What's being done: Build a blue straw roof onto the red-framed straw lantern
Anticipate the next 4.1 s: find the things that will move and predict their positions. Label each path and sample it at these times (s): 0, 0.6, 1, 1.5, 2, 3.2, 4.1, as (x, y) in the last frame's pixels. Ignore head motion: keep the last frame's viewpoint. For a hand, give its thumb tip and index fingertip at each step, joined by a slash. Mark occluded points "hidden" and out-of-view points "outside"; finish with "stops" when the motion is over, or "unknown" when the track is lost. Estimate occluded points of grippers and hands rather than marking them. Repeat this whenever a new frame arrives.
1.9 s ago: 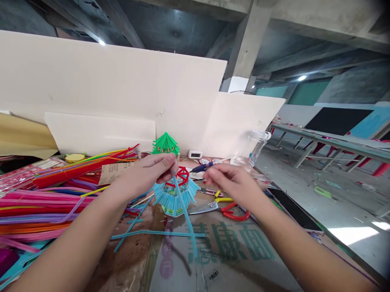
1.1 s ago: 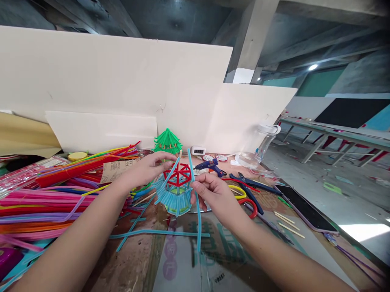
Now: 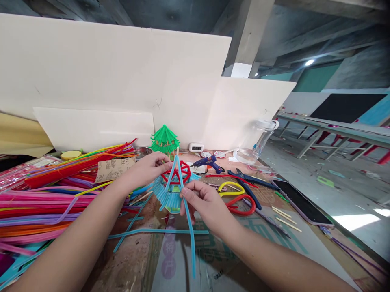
long light-blue straw: (188, 213) (190, 212) (190, 211) (190, 209) (190, 209) (186, 209) (183, 205)
left hand: (174, 163)/(170, 168) (173, 164)/(170, 169) (173, 154)/(173, 157) (181, 160)/(178, 159) (180, 159)/(178, 161) (179, 159)/(177, 160) (173, 151)/(174, 151)
right hand: (181, 187)/(183, 196) (182, 186)/(184, 194) (181, 187)/(184, 195) (180, 187)/(183, 194) (180, 187)/(183, 195) (179, 188)/(181, 196) (183, 159)/(185, 168)

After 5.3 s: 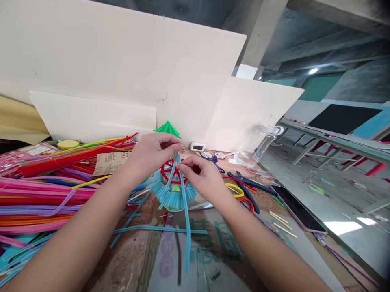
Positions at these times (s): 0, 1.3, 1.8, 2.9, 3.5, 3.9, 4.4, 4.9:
long light-blue straw: (186, 211) (186, 209) (193, 201) (192, 201) (192, 201) (192, 201) (187, 210) (187, 206)
right hand: (179, 165)/(179, 169) (179, 166)/(180, 161) (181, 165)/(179, 161) (180, 164)/(185, 163) (186, 162)/(189, 165) (188, 189)/(200, 206) (183, 190)/(193, 205) (184, 190)/(194, 203)

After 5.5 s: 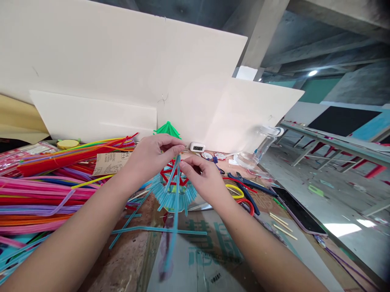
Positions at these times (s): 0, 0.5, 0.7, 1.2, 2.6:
long light-blue straw: (177, 211) (167, 207) (185, 207) (190, 207) (185, 206)
right hand: (180, 163)/(179, 171) (175, 165)/(178, 173) (180, 164)/(179, 171) (180, 164)/(179, 171) (190, 158)/(189, 165)

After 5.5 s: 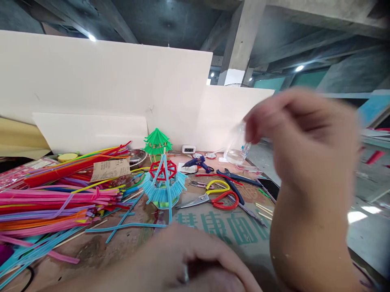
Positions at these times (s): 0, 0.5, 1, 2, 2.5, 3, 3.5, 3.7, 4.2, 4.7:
long light-blue straw: (169, 197) (169, 197) (169, 197) (174, 199) (179, 196) (168, 201) stops
dark blue hot glue gun: (196, 162) (195, 162) (200, 155) (206, 158) (204, 162) (205, 166) stops
left hand: (239, 277)/outside (158, 167)/(154, 169) (166, 175)/(156, 184) (176, 193)/(166, 206) (184, 194)/(176, 206) (176, 193)/(169, 206) (177, 195)/(167, 207) stops
right hand: (257, 108)/(238, 128) (204, 166)/(208, 158) (202, 163)/(202, 162) (200, 168)/(200, 168) (199, 174)/(195, 171) (202, 176)/(199, 172) (200, 180)/(197, 174) stops

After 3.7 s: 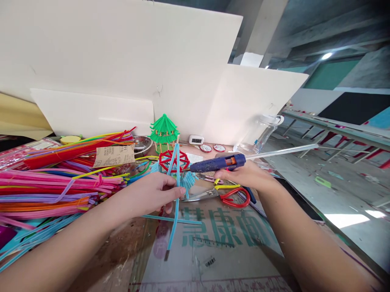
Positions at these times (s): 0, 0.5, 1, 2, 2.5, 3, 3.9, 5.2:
long light-blue straw: (178, 197) (178, 197) (178, 197) (178, 197) (178, 197) (179, 199) (181, 191) (184, 189)
dark blue hot glue gun: (218, 164) (219, 163) (219, 163) (221, 161) (212, 152) (205, 152) stops
left hand: (188, 193)/(175, 204) (188, 191)/(176, 204) (188, 192)/(175, 203) (187, 192)/(175, 202) (187, 189)/(172, 204) (187, 189)/(172, 205) (180, 125)/(181, 123) (181, 138)/(181, 139)
right hand: (214, 176)/(211, 169) (212, 176)/(211, 171) (214, 176)/(212, 168) (218, 173)/(218, 172) (211, 155)/(213, 156) (209, 161)/(212, 157) (178, 184)/(180, 190) (180, 182)/(181, 182)

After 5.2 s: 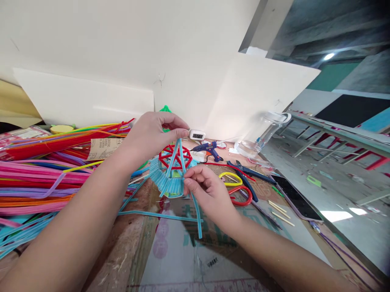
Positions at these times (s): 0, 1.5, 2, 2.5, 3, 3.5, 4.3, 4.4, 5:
left hand: (187, 131)/(186, 132) (186, 129)/(184, 129) (185, 128)/(185, 128) (185, 128)/(185, 129) (185, 126)/(184, 131) (186, 127)/(184, 131) (185, 127)/(183, 131) (185, 127)/(183, 130) (172, 141)/(169, 141)
right hand: (185, 180)/(186, 180) (192, 173)/(195, 175) (205, 163)/(203, 168) (195, 143)/(194, 146) (186, 136)/(187, 145) (184, 144)/(182, 145) (183, 142)/(183, 147) (187, 139)/(188, 144) (200, 157)/(190, 153)

